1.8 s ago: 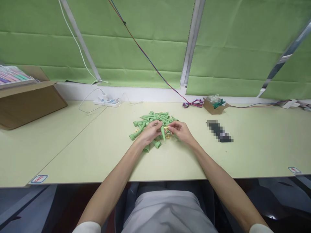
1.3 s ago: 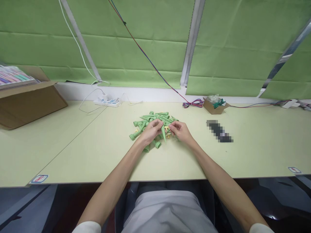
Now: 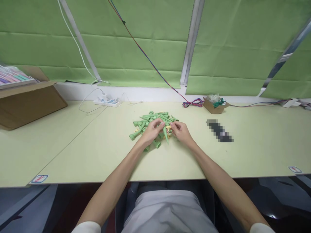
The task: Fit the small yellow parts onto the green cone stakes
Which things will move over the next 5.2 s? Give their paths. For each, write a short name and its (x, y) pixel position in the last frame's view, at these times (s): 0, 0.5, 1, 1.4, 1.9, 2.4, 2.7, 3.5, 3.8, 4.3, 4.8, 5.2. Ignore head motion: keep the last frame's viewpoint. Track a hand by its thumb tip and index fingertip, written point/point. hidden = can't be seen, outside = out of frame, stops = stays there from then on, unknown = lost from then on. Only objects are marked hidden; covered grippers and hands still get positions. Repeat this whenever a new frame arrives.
left hand: (168, 122)/(164, 127) (167, 121)/(163, 126) (169, 122)/(164, 127) (168, 122)/(164, 126) (168, 122)/(164, 126) (169, 123)/(164, 127) (169, 123)/(165, 127) (169, 122)/(164, 126) (167, 121)/(163, 125) (171, 132)/(165, 127) stops

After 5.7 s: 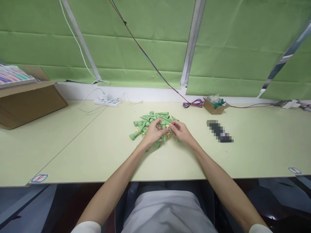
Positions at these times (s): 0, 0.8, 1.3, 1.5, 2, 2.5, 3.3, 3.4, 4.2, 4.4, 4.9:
green cone stake: (164, 131) (163, 130) (167, 128) (168, 127) (186, 123) stops
green cone stake: hidden hidden hidden hidden (176, 135) (176, 135) (172, 132) (171, 132) (167, 134) stops
left hand: (171, 130)/(165, 125) (171, 127)/(164, 125) (167, 124)/(164, 129) (167, 124)/(164, 129) (167, 127)/(165, 131) (168, 128)/(165, 133) (167, 129)/(164, 134) (167, 129)/(164, 134) (168, 139)/(165, 138) (167, 138)/(164, 138) (169, 127)/(166, 132)
right hand: (169, 124)/(171, 129) (170, 123)/(173, 132) (164, 132)/(171, 135) (165, 131)/(172, 136) (185, 124)/(188, 128) (185, 122)/(186, 125) (175, 133)/(175, 134) (175, 132)/(175, 133) (167, 132)/(168, 133) (169, 130)/(170, 133) (171, 134)/(172, 136)

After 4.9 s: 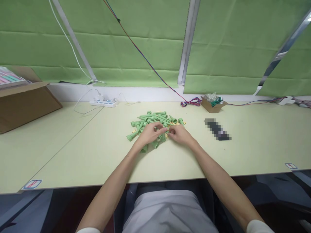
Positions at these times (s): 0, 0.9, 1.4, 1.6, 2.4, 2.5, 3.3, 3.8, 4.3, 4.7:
small yellow part: hidden (168, 133) (167, 126) (164, 127) (164, 127) (165, 127) (169, 126) stops
left hand: (167, 127)/(164, 132) (159, 128)/(159, 131) (162, 124)/(163, 125) (163, 127)/(166, 127) (163, 126)/(165, 128) (163, 126)/(165, 128) (169, 131)/(167, 129) (167, 135)/(165, 136) (167, 132)/(161, 134) (166, 129)/(160, 133)
right hand: (169, 134)/(170, 135) (169, 136)/(170, 136) (168, 127)/(168, 129) (165, 130)/(167, 132) (164, 125)/(166, 129) (165, 124)/(167, 129) (168, 122)/(170, 126) (166, 124)/(169, 126) stops

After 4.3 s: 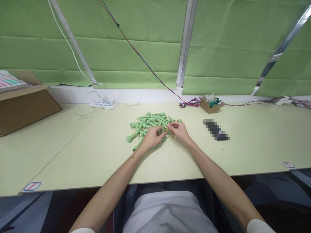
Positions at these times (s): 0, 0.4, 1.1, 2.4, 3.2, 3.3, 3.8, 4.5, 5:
left hand: (167, 133)/(160, 136) (166, 130)/(159, 134) (162, 122)/(161, 126) (163, 123)/(161, 128) (163, 124)/(160, 130) (163, 125)/(161, 130) (167, 129)/(167, 124) (167, 126)/(162, 125) (167, 129)/(167, 124)

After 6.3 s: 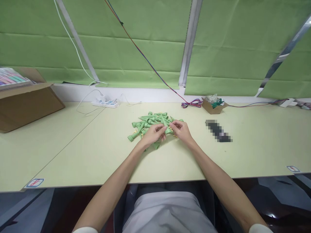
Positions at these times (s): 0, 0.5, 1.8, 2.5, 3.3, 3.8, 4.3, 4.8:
green cone stake: (168, 130) (167, 126) (170, 131) (169, 128) (168, 131) (170, 127) (170, 124) (171, 133)
left hand: (170, 127)/(164, 134) (167, 128)/(167, 129) (171, 125)/(167, 133) (167, 132)/(170, 129) (170, 126)/(165, 131) (169, 130)/(168, 134) (167, 124)/(163, 128) (171, 128)/(164, 134)

